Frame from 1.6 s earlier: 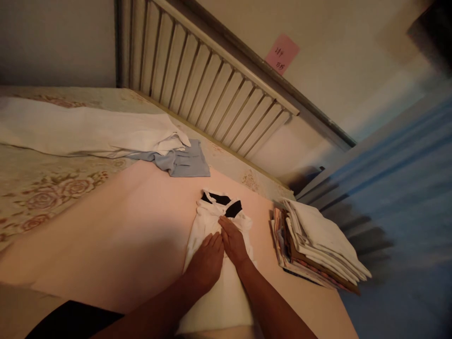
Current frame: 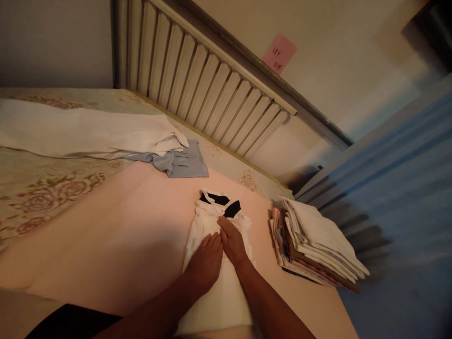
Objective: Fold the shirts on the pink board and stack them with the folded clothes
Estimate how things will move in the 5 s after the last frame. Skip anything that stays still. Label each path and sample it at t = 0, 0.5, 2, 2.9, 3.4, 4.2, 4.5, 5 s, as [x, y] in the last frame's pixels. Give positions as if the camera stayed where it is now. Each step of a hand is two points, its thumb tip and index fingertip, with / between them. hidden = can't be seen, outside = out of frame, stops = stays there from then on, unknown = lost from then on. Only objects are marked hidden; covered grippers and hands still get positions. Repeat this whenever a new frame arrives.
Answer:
right hand: [223, 230]/[216, 221] [223, 230]/[216, 221] [223, 230]/[216, 220] [223, 230]/[216, 221] [232, 243]/[228, 231] [231, 323]/[219, 304] [221, 324]/[208, 307] [218, 315]/[211, 310]

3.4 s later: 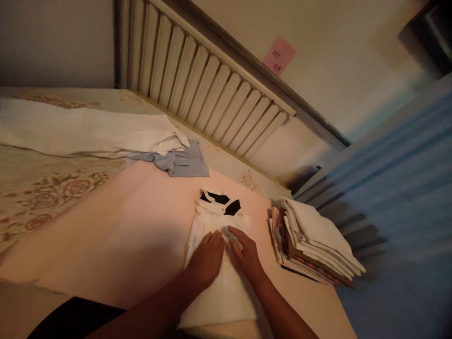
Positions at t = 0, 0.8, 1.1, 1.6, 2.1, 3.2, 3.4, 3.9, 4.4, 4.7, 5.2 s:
right hand: [233, 240]/[228, 228] [231, 317]/[220, 299] [222, 318]/[209, 301] [219, 308]/[213, 303] [258, 243]/[256, 238] [258, 223]/[256, 224] [252, 224]/[251, 226] [250, 223]/[248, 224] [233, 223]/[229, 222] [233, 222]/[228, 219] [224, 241]/[218, 229]

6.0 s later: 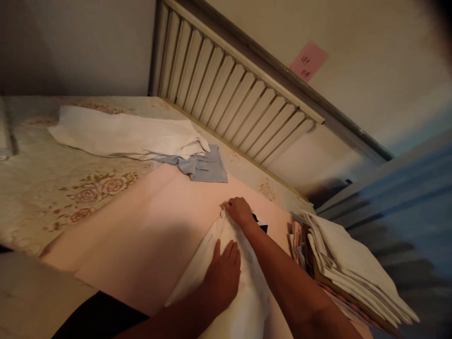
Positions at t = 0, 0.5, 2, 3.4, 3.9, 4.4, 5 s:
right hand: [225, 202]/[228, 208] [229, 202]/[229, 207] [283, 301]/[276, 292] [282, 305]/[276, 299] [284, 307]/[276, 300] [285, 307]/[277, 301] [281, 314]/[277, 301]

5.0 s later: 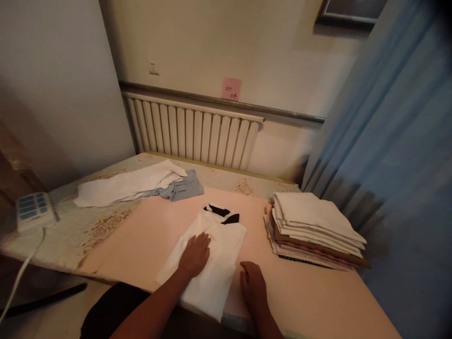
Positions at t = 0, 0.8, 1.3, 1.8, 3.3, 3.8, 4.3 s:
white shirt with black collar: [209, 257] [207, 258] [207, 257] [211, 256] [224, 260] [223, 248] [225, 244]
left hand: [207, 248]/[212, 239] [207, 249]/[212, 239] [207, 248]/[212, 239] [205, 251]/[210, 240] [196, 268]/[200, 271] [200, 244]/[200, 248] [201, 237]/[202, 240]
right hand: [245, 273]/[241, 266] [220, 316]/[215, 290] [221, 288]/[212, 276] [224, 284]/[217, 272] [247, 273]/[245, 275] unknown

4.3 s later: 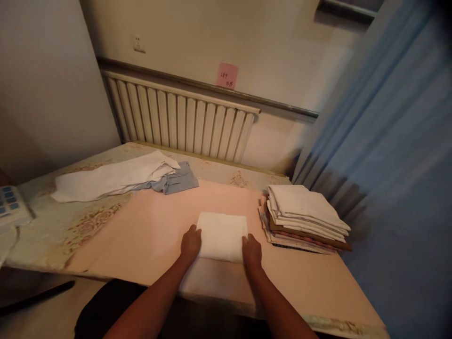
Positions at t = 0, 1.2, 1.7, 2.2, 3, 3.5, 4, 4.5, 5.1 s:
white shirt with black collar: [222, 236] [217, 249] stops
left hand: [199, 230]/[199, 233] [225, 247]/[228, 232] [228, 246]/[227, 233] [220, 250]/[219, 235] [209, 247]/[210, 236] stops
right hand: [246, 237]/[244, 240] [248, 250]/[247, 251] stops

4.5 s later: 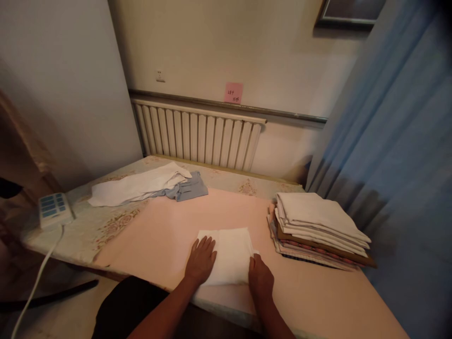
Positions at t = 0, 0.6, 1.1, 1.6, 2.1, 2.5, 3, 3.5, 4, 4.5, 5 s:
right hand: [254, 259]/[253, 260] [254, 259]/[253, 259] [253, 259]/[253, 259] [254, 259]/[253, 259] [255, 259]/[254, 258] [253, 251]/[251, 244] [221, 252]/[218, 242] [228, 251]/[228, 241] [234, 253]/[235, 243] stops

